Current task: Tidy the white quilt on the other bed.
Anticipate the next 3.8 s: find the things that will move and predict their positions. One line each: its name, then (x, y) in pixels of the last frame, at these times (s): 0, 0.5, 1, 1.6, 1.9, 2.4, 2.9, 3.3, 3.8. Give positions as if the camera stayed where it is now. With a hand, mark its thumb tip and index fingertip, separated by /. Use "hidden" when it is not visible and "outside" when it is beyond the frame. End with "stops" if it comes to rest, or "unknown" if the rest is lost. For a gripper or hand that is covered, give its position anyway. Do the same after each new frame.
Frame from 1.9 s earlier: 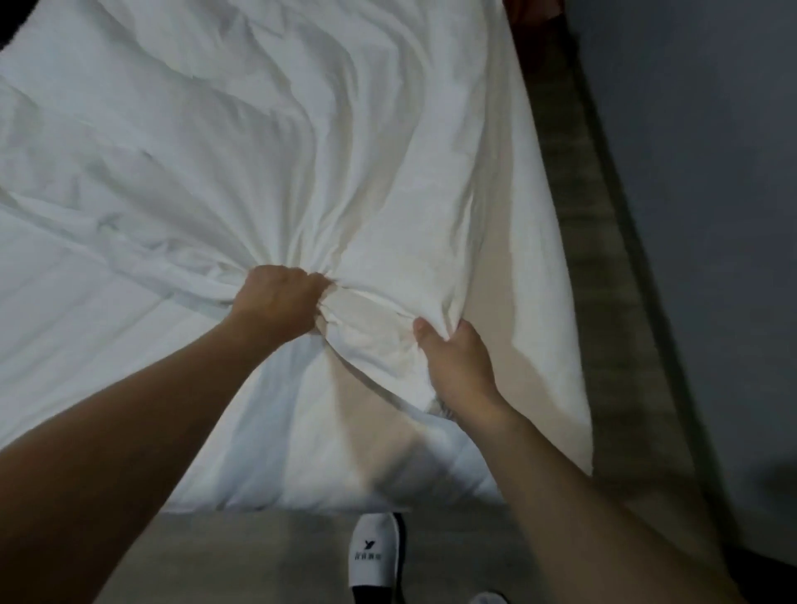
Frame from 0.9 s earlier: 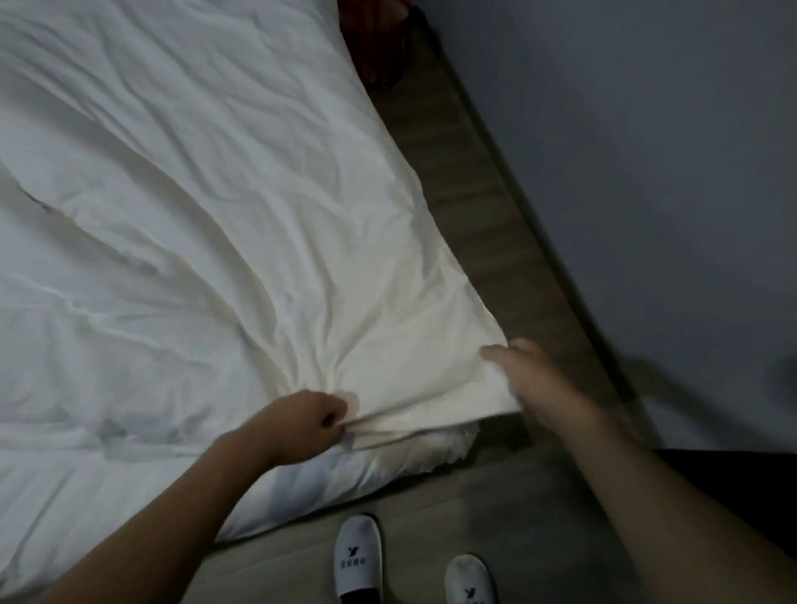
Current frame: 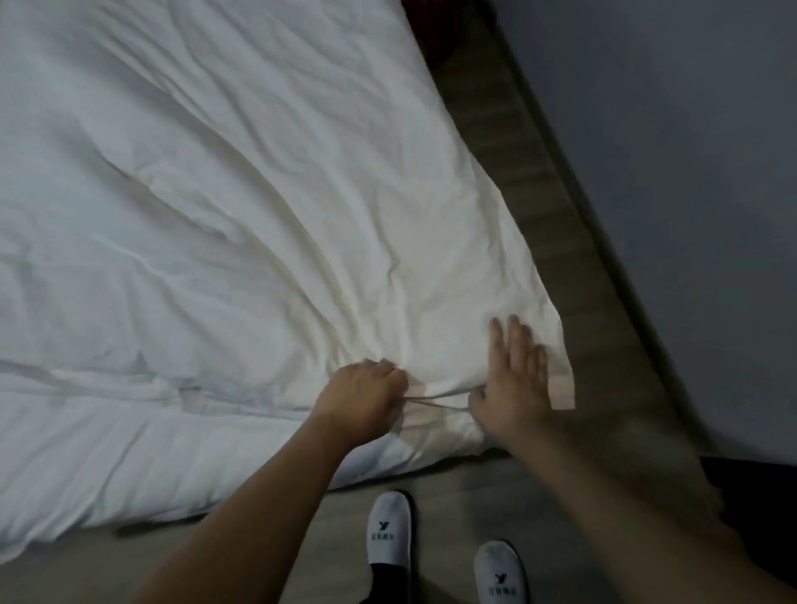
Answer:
white quilt: (237, 162) (201, 181) (91, 178) (26, 203) (19, 221) outside outside outside (328, 197)
left hand: (396, 401)/(392, 394) (100, 399)/(93, 339) outside outside outside outside outside outside outside
right hand: (476, 387)/(497, 314) (202, 429)/(237, 342) (33, 388)/(82, 325) outside/(34, 338) (30, 367)/(33, 342) outside outside outside outside

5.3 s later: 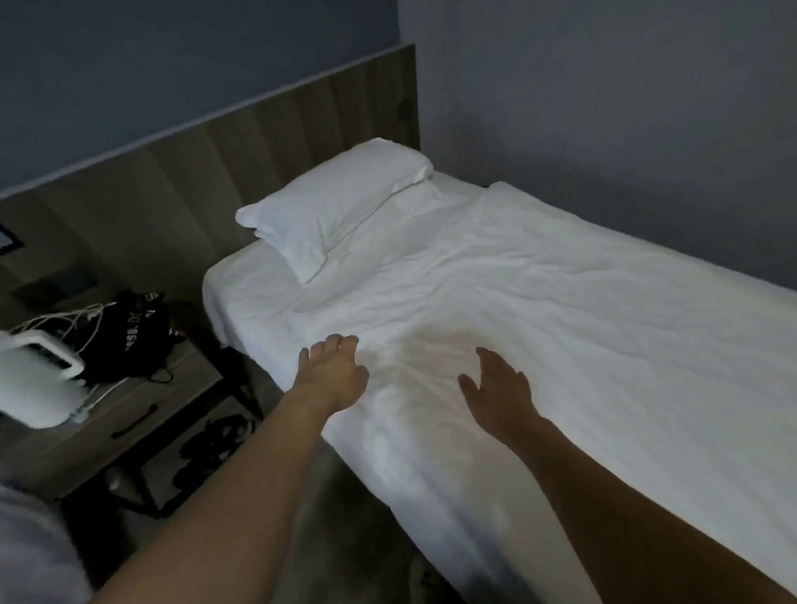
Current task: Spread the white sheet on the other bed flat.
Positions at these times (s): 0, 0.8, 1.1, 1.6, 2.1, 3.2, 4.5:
left hand: (362, 362)/(354, 333) (389, 268)/(379, 262) (452, 251)/(453, 243) (500, 236)/(508, 226) (477, 257)/(481, 246) (476, 417)/(486, 399) outside
right hand: (463, 372)/(481, 346) (456, 296)/(472, 287) (470, 276)/(486, 267) (474, 289)/(490, 279) (475, 288)/(490, 277) (532, 449)/(553, 439) outside

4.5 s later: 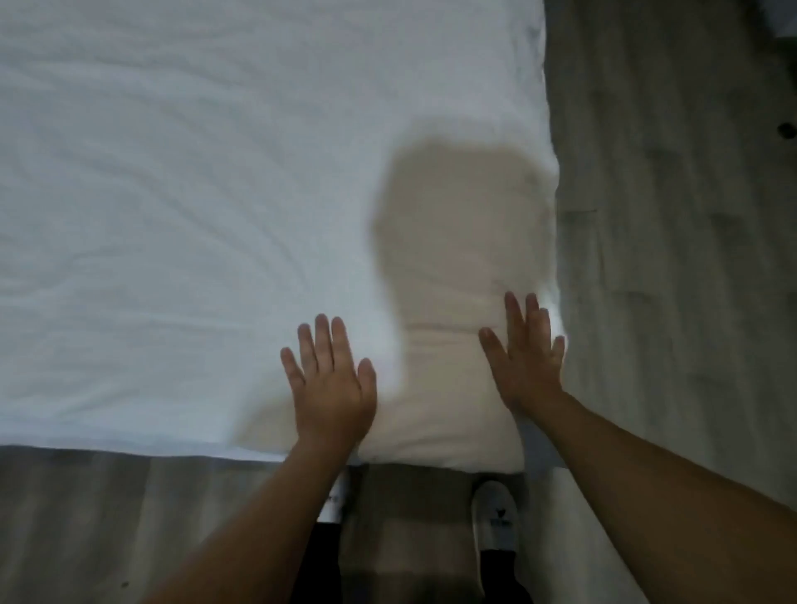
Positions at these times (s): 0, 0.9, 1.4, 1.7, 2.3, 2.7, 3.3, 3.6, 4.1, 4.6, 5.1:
white quilt: (212, 174) (329, 191) (134, 110) outside outside outside outside stops
left hand: (364, 365)/(337, 327) (528, 450)/(525, 410) (594, 428)/(569, 385) (274, 384)/(310, 434) outside outside outside outside outside outside outside
right hand: (486, 329)/(514, 295) (559, 363)/(557, 378) (615, 288)/(611, 297) (446, 125)/(461, 129) outside outside outside outside outside (87, 172)/(211, 89) outside

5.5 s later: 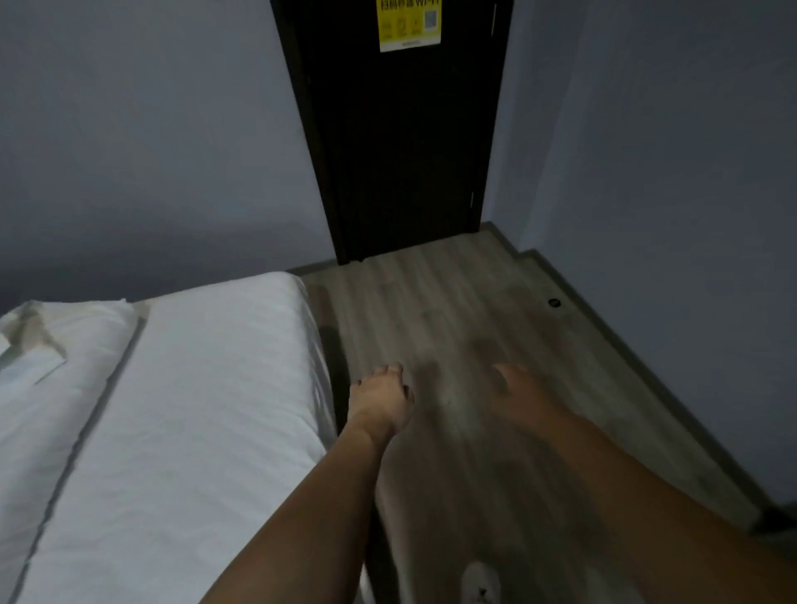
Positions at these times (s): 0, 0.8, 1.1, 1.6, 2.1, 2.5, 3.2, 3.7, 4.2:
white quilt: (44, 399) (44, 399) (44, 399) (44, 399) (44, 399) (44, 399) outside outside outside
left hand: (409, 382)/(400, 367) (358, 189)/(347, 187) (318, 182)/(309, 185) (232, 163)/(226, 170) (135, 212)/(129, 225) (56, 256)/(55, 276) outside/(25, 345) outside outside
right hand: (488, 394)/(497, 366) (402, 183)/(396, 176) (359, 163)/(352, 158) (269, 140)/(260, 142) (160, 177)/(148, 185) (54, 220)/(38, 232) outside outside outside

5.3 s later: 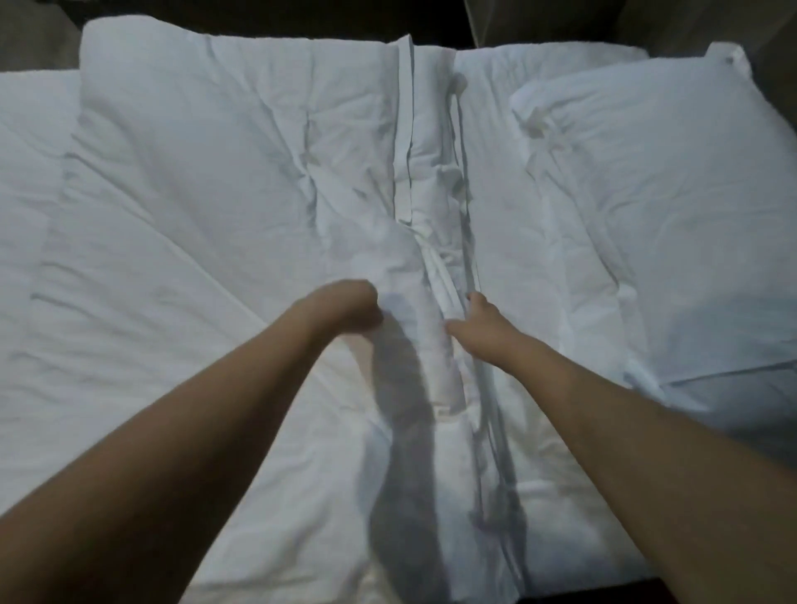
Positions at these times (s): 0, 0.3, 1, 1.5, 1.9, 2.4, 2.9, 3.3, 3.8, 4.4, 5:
white quilt: (249, 299) (231, 261) (260, 233) (262, 193) (262, 193) (262, 193) (262, 193) (263, 207) (259, 240) (289, 269) (275, 297)
left hand: (372, 312)/(363, 314) (383, 215)/(358, 206) (441, 191)/(429, 200) (409, 145)/(396, 124) (403, 139)/(395, 114) (412, 78)/(401, 58) (409, 180)/(397, 151) (415, 172)/(396, 151) (432, 270)/(420, 224) (443, 265)/(426, 230) (431, 411)/(424, 370)
right hand: (443, 319)/(466, 294) (376, 290)/(410, 270) (444, 277)/(467, 282) (432, 130)/(473, 100) (435, 153)/(443, 136) (443, 155)/(448, 143) (444, 155)/(445, 138) (414, 126)/(427, 107) (419, 126)/(429, 113) (459, 300)/(470, 296) (493, 366)/(503, 369)

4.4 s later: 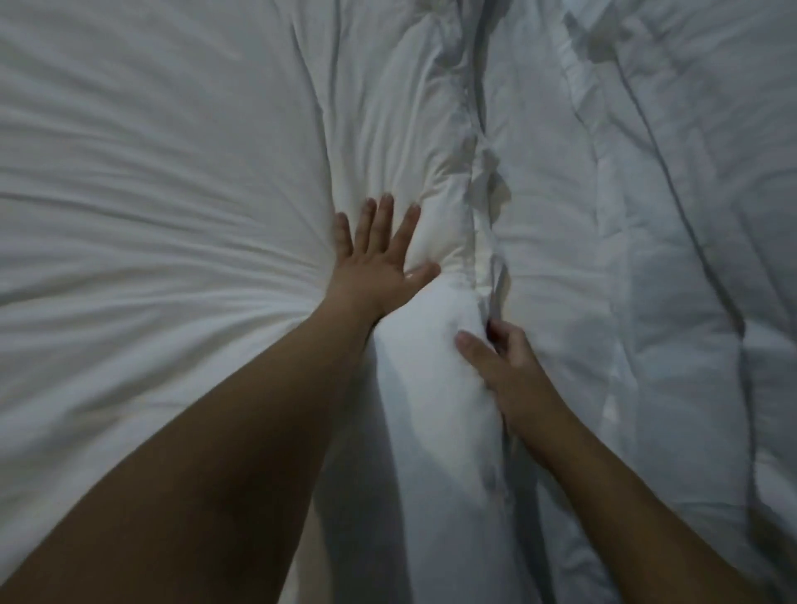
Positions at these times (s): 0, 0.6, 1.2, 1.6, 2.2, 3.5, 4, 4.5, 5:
white quilt: (212, 249) (183, 291) (249, 327) (249, 327) (185, 366) (108, 328) (84, 355) (211, 335) (211, 335)
left hand: (435, 261)/(412, 202) (385, 537)/(383, 449) outside outside outside outside outside outside outside
right hand: (452, 335)/(473, 318) (502, 450)/(517, 447) (218, 586)/(308, 538) outside outside outside outside outside/(14, 459) outside

